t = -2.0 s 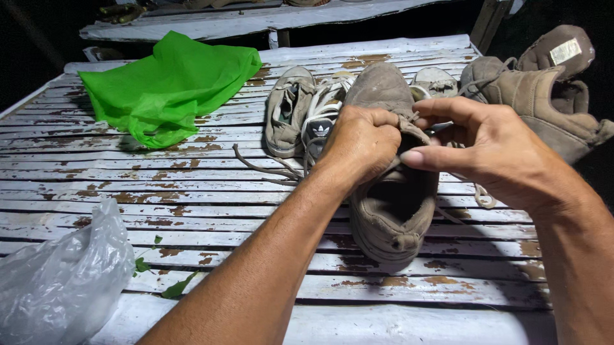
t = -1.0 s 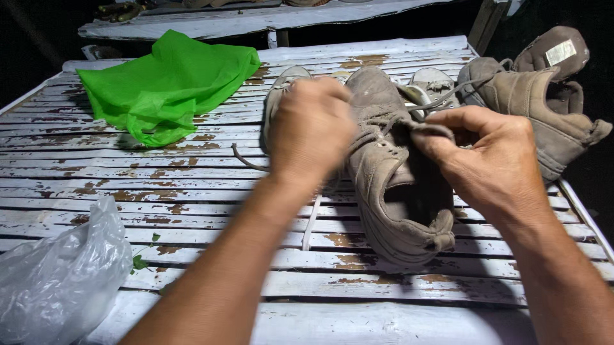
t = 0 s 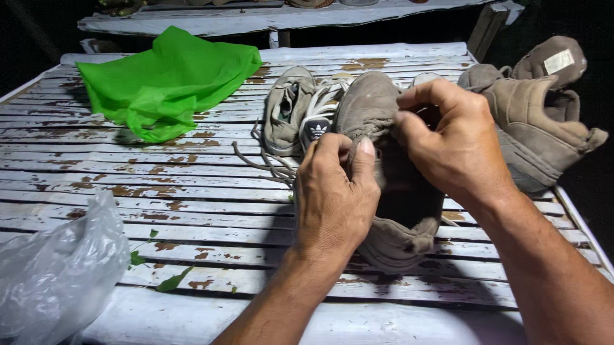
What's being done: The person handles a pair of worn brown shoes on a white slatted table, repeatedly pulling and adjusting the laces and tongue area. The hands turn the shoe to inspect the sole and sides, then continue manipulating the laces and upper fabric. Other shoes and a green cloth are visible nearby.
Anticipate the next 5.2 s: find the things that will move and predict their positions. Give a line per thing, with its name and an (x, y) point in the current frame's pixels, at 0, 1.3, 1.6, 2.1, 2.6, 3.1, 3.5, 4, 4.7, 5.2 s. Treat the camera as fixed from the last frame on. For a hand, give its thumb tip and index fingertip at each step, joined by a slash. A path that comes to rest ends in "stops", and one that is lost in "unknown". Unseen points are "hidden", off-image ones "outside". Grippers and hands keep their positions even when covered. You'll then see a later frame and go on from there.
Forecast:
worn grey-brown suede shoe: (386, 172) (379, 175) (382, 173) (378, 177) (387, 181) (371, 154) (376, 160) (441, 117) (393, 142) (385, 148)
white Adidas sneaker with dark stripes: (323, 115) (323, 115) (323, 115) (323, 115) (323, 115) (323, 115) (323, 115) (346, 107) (325, 102) (325, 102)
left hand: (370, 144)/(356, 154) (379, 153)/(353, 152) (380, 133)/(359, 155) (368, 135)/(357, 155) (356, 141)/(350, 157) (377, 116)/(364, 120) (325, 107)/(312, 107) (349, 149)/(355, 135) (403, 139)/(385, 97) (392, 127)/(371, 121)
right hand: (404, 116)/(403, 105) (397, 119)/(399, 92) (385, 131)/(387, 121) (405, 133)/(404, 118) (469, 75)/(464, 58) (370, 123)/(377, 102) (388, 127)/(390, 109) (472, 78)/(476, 52) (410, 123)/(410, 101) (402, 128)/(404, 117)

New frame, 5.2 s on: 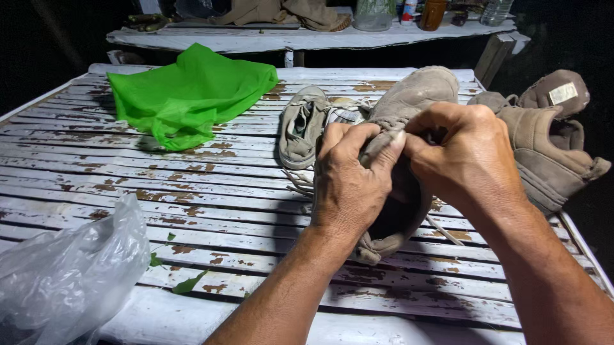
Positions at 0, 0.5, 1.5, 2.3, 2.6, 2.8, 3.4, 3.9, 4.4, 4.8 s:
worn grey-brown suede shoe: (393, 161) (392, 158) (396, 158) (400, 162) (366, 173) (363, 168) (363, 179) (387, 224) (394, 226) (396, 223)
left hand: (401, 141)/(381, 135) (393, 139)/(378, 131) (388, 140)/(370, 137) (369, 136)/(366, 148) (331, 156)/(331, 165) (337, 148)/(336, 159) (357, 158)/(346, 138) (384, 197)/(387, 179) (383, 175)/(384, 165) (395, 177)/(389, 174)
right hand: (409, 142)/(412, 132) (402, 145)/(403, 147) (432, 121)/(438, 108) (487, 126)/(491, 139) (561, 128)/(563, 137) (499, 136)/(529, 125) (399, 175)/(396, 163) (423, 218)/(425, 195) (415, 208)/(422, 196) (429, 176)/(432, 210)

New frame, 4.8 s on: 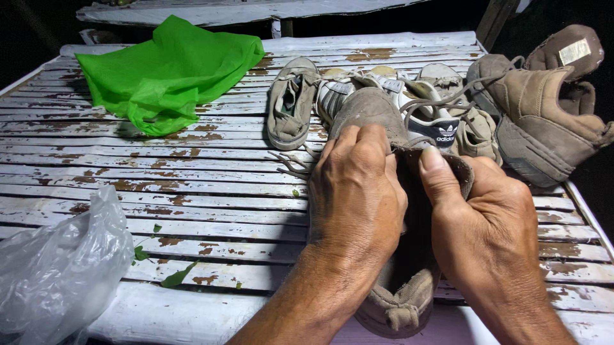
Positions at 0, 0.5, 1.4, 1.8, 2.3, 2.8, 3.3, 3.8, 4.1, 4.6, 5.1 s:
worn grey-brown suede shoe: (391, 206) (388, 203) (393, 208) (400, 208) (394, 211) (394, 207) (387, 208) (389, 207) (402, 211) (396, 212) (413, 202)
left hand: (390, 157)/(383, 154) (342, 134)/(343, 147) (394, 164)/(381, 181) (310, 128)/(313, 141) (378, 134)/(373, 126) (391, 153)/(392, 137) (326, 149)/(312, 135) (314, 107)/(302, 117) (397, 146)/(384, 85) (399, 163)/(386, 144) (214, 137)/(203, 148)
right hand: (426, 154)/(430, 191) (449, 157)/(431, 185) (424, 160)/(432, 186) (458, 153)/(442, 176) (416, 174)/(439, 158) (423, 166)/(436, 160) (435, 148)/(444, 157) (429, 156)/(439, 168) (425, 151)/(436, 154) (429, 151)/(442, 159) (476, 152)/(486, 156)

